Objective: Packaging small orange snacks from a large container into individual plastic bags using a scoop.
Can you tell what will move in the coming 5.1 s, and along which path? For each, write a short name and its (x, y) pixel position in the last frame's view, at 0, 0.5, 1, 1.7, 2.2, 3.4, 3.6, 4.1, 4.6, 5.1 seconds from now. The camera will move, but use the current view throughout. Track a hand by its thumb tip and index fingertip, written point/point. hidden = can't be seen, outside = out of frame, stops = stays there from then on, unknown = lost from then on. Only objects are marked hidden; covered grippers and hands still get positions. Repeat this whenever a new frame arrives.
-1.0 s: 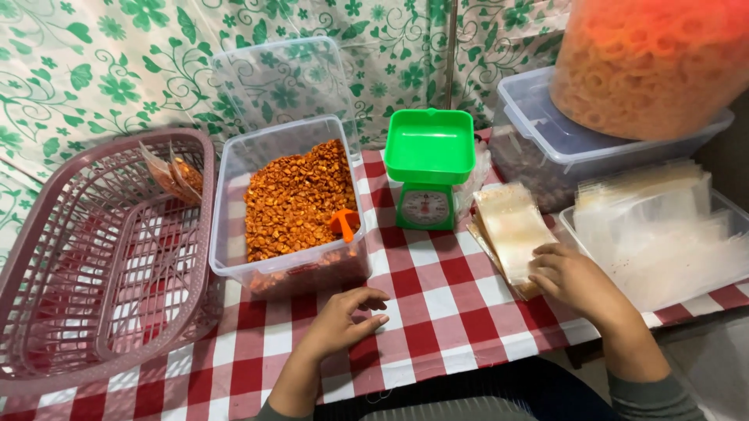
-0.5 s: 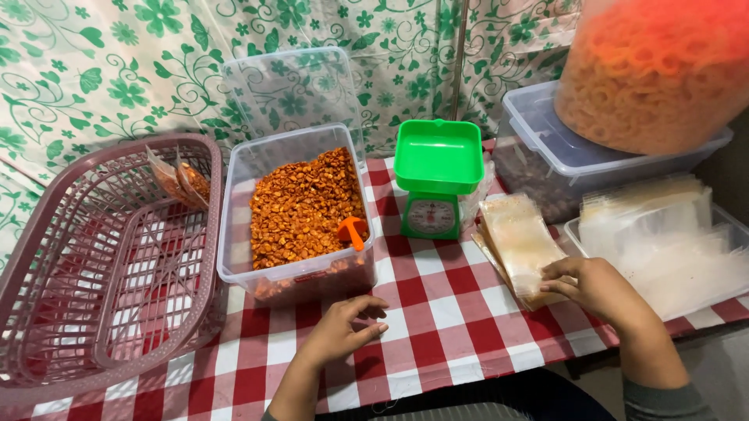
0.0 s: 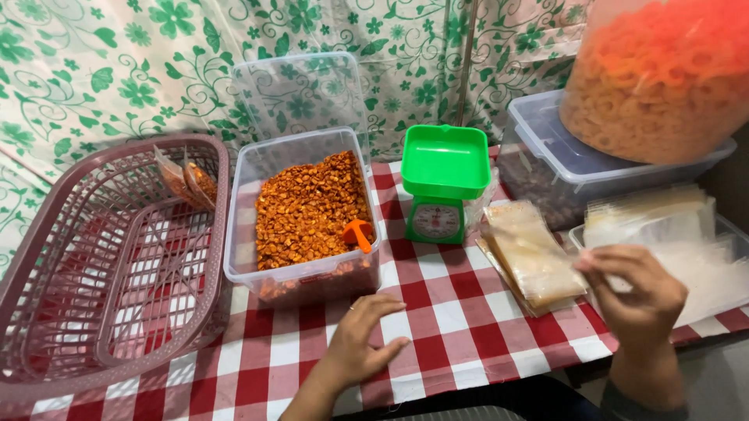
small clear plastic bag: (538, 254) (400, 325) (399, 331) (351, 339) (353, 331) (394, 315) (386, 316) (387, 319) (383, 328) (382, 328)
left hand: (409, 340)/(404, 308) (446, 342)/(394, 293) (438, 350)/(399, 296) (432, 347)/(423, 309) (416, 341)/(420, 307) (366, 340)/(321, 299) (355, 332)/(341, 308) (345, 330)/(339, 312) (342, 329)/(336, 328) (341, 329)/(335, 328)
right hand: (577, 267)/(587, 261) (418, 328)/(427, 326) (423, 323)/(414, 312) (409, 340)/(410, 338) (407, 349)/(400, 325) (428, 333)/(419, 299) (421, 333)/(412, 301) (419, 335)/(410, 302) (419, 344)/(408, 310) (416, 345)/(406, 311)

